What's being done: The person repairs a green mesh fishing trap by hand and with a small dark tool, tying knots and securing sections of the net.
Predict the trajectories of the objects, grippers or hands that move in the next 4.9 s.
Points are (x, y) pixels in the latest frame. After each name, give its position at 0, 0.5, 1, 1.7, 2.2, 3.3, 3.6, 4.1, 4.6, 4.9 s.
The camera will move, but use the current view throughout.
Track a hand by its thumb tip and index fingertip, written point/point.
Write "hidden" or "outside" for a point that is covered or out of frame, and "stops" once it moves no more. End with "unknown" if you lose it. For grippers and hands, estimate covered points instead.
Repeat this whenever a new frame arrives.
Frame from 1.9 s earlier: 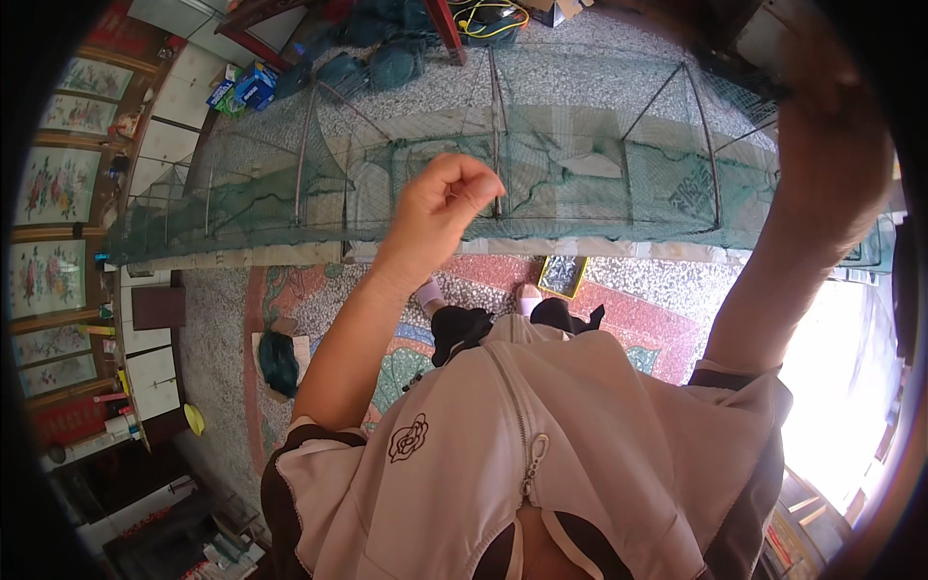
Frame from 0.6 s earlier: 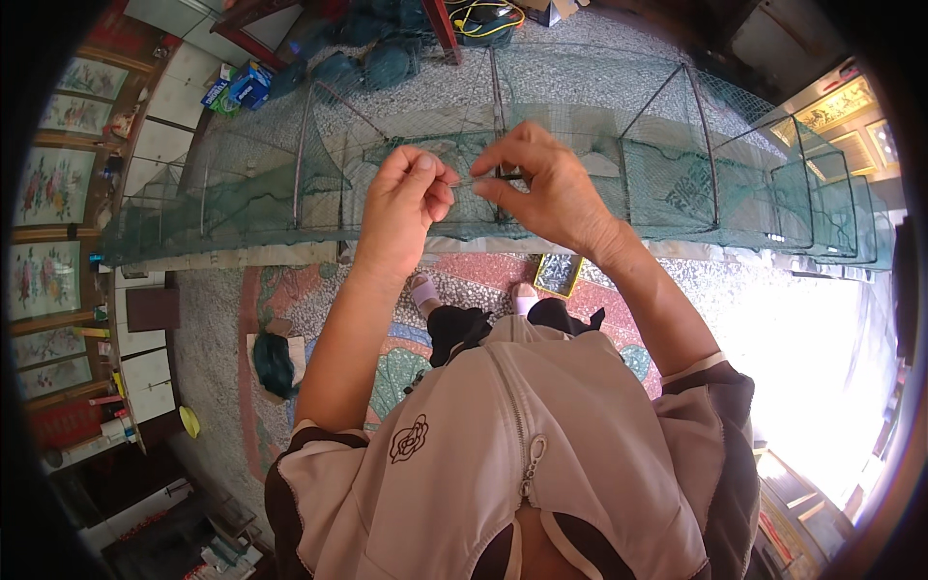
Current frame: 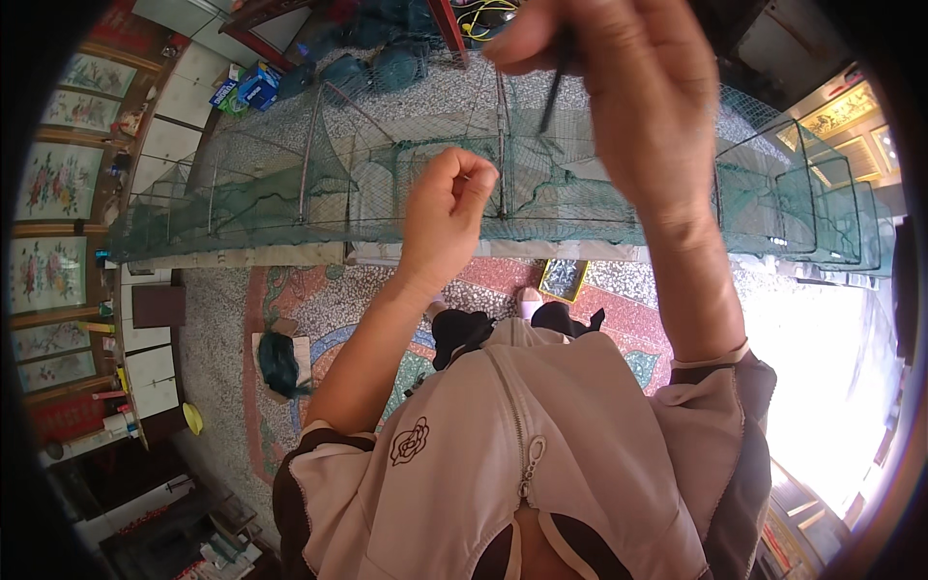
small dark netting needle: (555, 87) (736, 98) (620, 127) (528, 161) (460, 144) (552, 145) (543, 151) (521, 145) (461, 110) outside
left hand: (490, 171)/(488, 171) (496, 173)/(497, 171) (467, 133)/(476, 148) (459, 149)/(466, 168) (481, 163)/(479, 176) (450, 119)/(459, 135) (463, 126)/(467, 144) (443, 132)/(449, 151) (489, 144)/(483, 148) (510, 169)/(516, 149)
right hand: outside (804, 27)/(786, 21) (558, 156)/(554, 148) (516, 174)/(520, 154) (448, 158)/(462, 134) (565, 149)/(563, 141) (554, 155)/(553, 150) (504, 156)/(507, 138) (463, 122)/(473, 108) outside

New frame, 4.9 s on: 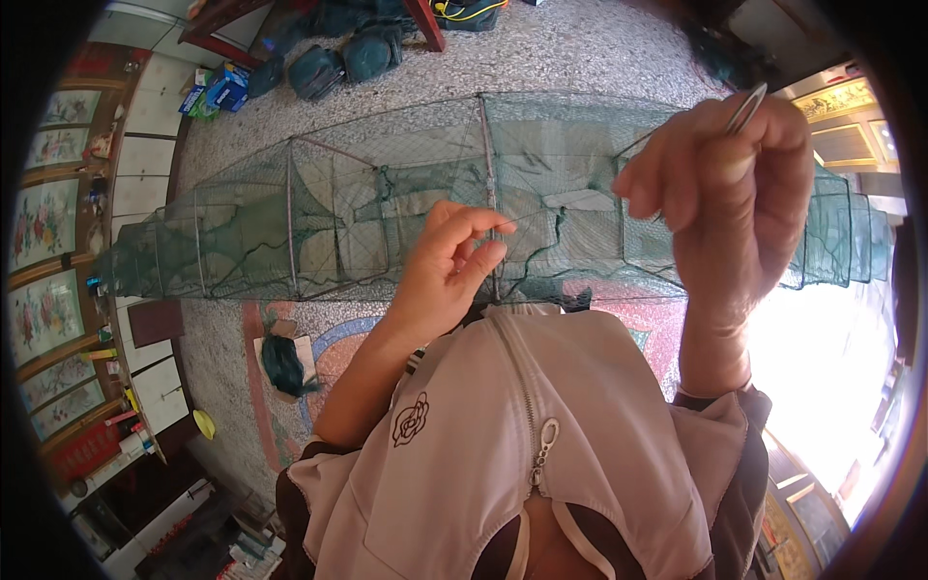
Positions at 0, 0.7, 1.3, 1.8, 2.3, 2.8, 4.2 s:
small dark netting needle: (737, 122) (563, 183) (536, 200) (473, 212) (641, 115) hidden (466, 192)
left hand: (495, 245)/(499, 224) (422, 179)/(431, 186) (451, 200)/(451, 213) (421, 189)/(427, 205) (479, 199)/(472, 199) (488, 202)/(489, 197) (422, 167)/(428, 182)
right hand: (730, 166)/(701, 117) (581, 188)/(578, 182) (534, 208)/(530, 197) (478, 225)/(476, 199) (824, 80)/(760, 58) unknown

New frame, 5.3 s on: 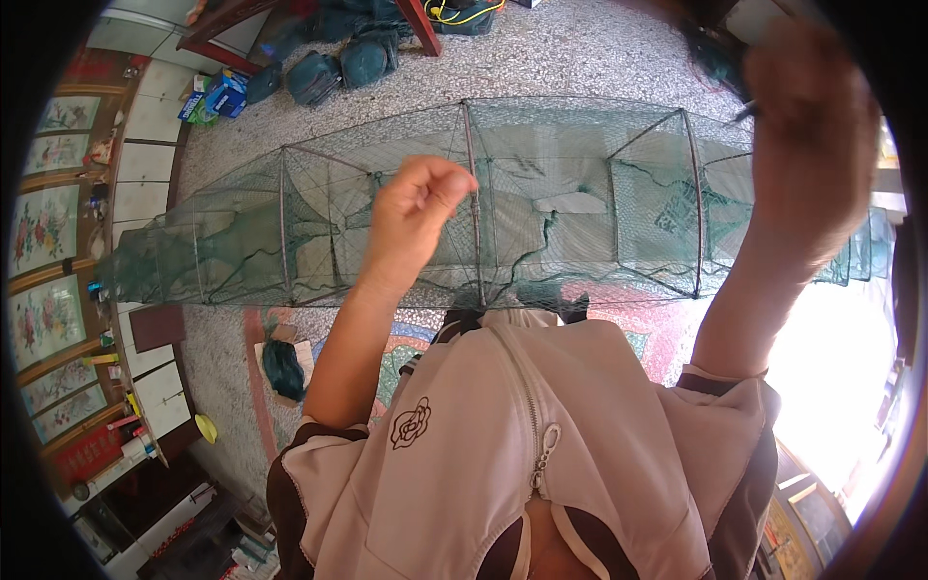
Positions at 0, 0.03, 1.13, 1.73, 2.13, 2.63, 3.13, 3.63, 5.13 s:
small dark netting needle: (748, 112) (738, 115) (498, 173) (399, 181) (712, 136) (518, 153) (520, 160) (471, 159) hidden
left hand: (466, 187)/(469, 184) (451, 178)/(457, 180) (418, 166)/(426, 179) (456, 177)/(454, 170) (486, 185)/(487, 172) (401, 135)/(416, 143) (431, 154)/(436, 166) (405, 146)/(415, 160) (427, 155)/(433, 161)
right hand: (833, 84)/(808, 77) (783, 75)/(761, 60) (478, 187)/(478, 162) (419, 194)/(425, 166) unknown

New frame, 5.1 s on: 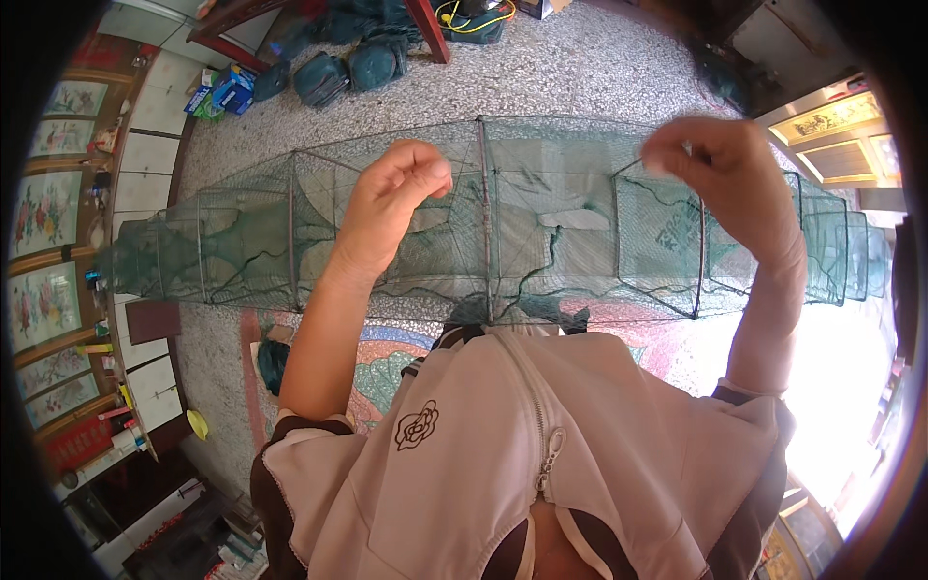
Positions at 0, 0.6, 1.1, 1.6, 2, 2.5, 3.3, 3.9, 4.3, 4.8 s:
small dark netting needle: hidden (539, 156) (532, 164) (448, 170) (606, 130) (822, 126) (536, 147) (506, 159) (434, 155) (579, 7)
left hand: (443, 168)/(447, 174) (429, 130)/(436, 145) (447, 155)/(451, 168) (414, 146)/(425, 157) (470, 171)/(468, 142) (472, 149)/(471, 159) (425, 125)/(435, 140) (418, 133)/(425, 149) (409, 135)/(418, 148) (471, 138)/(470, 137)
right hand: (652, 152)/(649, 150) (556, 158)/(549, 151) (520, 173)/(516, 162) (464, 171)/(467, 161) (373, 135)/(390, 125) unknown

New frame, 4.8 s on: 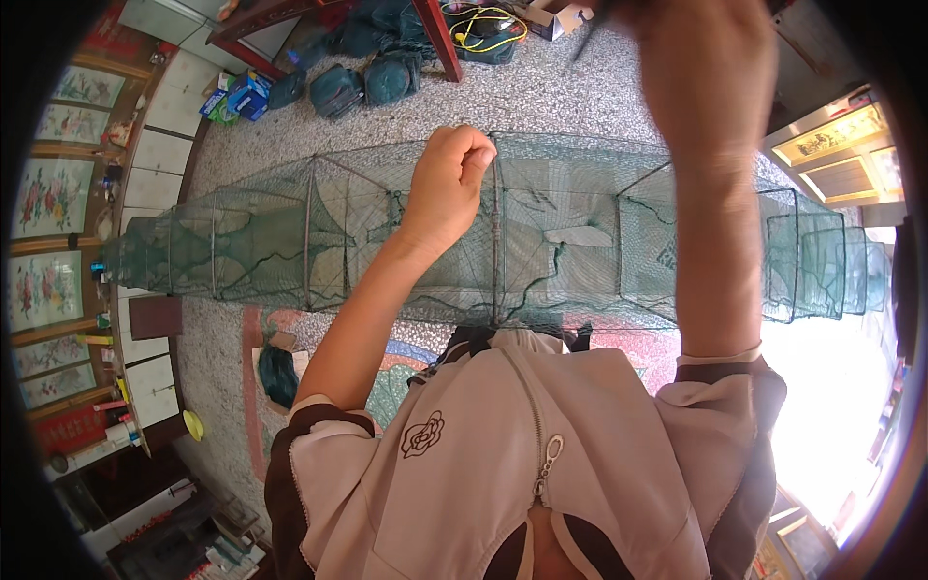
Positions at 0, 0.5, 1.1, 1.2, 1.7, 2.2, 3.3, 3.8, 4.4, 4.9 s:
small dark netting needle: (589, 38) (558, 116) (542, 156) (540, 154) (512, 161) hidden hidden (546, 144) (526, 154) (497, 142)
left hand: (486, 153)/(485, 153) (482, 143)/(486, 152) (457, 128)/(464, 139) (463, 132)/(470, 143) (440, 136)/(448, 144) (434, 146)/(443, 149) (509, 145)/(513, 147) (453, 85)/(462, 97) (484, 135)/(480, 139) (475, 134)/(476, 143)

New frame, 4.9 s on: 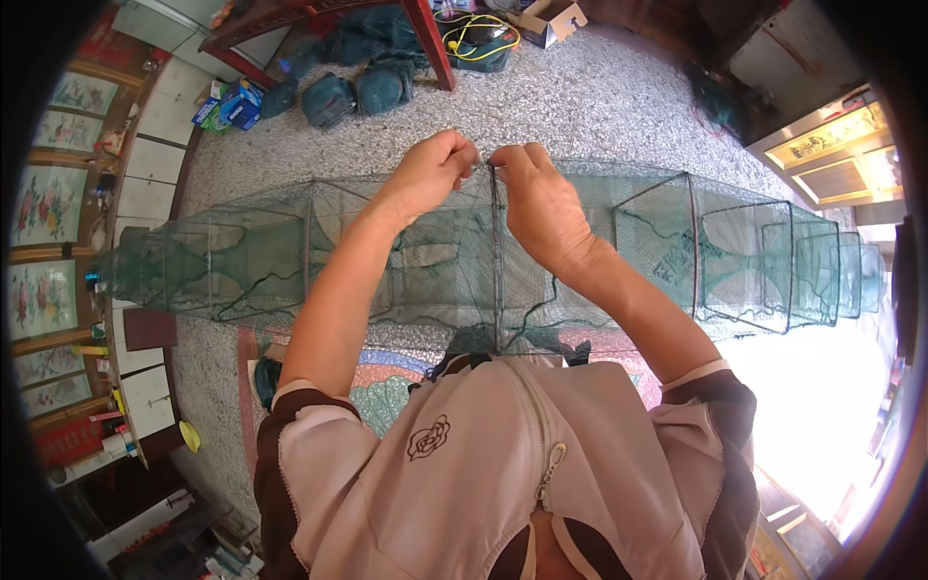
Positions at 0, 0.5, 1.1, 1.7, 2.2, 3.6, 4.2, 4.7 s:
small dark netting needle: (494, 162) (568, 88) (650, 15) (556, 160) (533, 180) outside (525, 83) (523, 150)
left hand: (472, 153)/(473, 161) (453, 138)/(457, 146) (493, 151)/(504, 148) (460, 127)/(461, 135) (481, 145)/(480, 154) (483, 156)/(492, 153) (475, 163)/(486, 163) (459, 181)/(470, 183)
right hand: (503, 173)/(499, 163) (429, 111)/(440, 110) outside (553, 164)/(545, 156) (537, 188)/(532, 179) outside (548, 20)/(535, 25) (530, 155)/(519, 150)

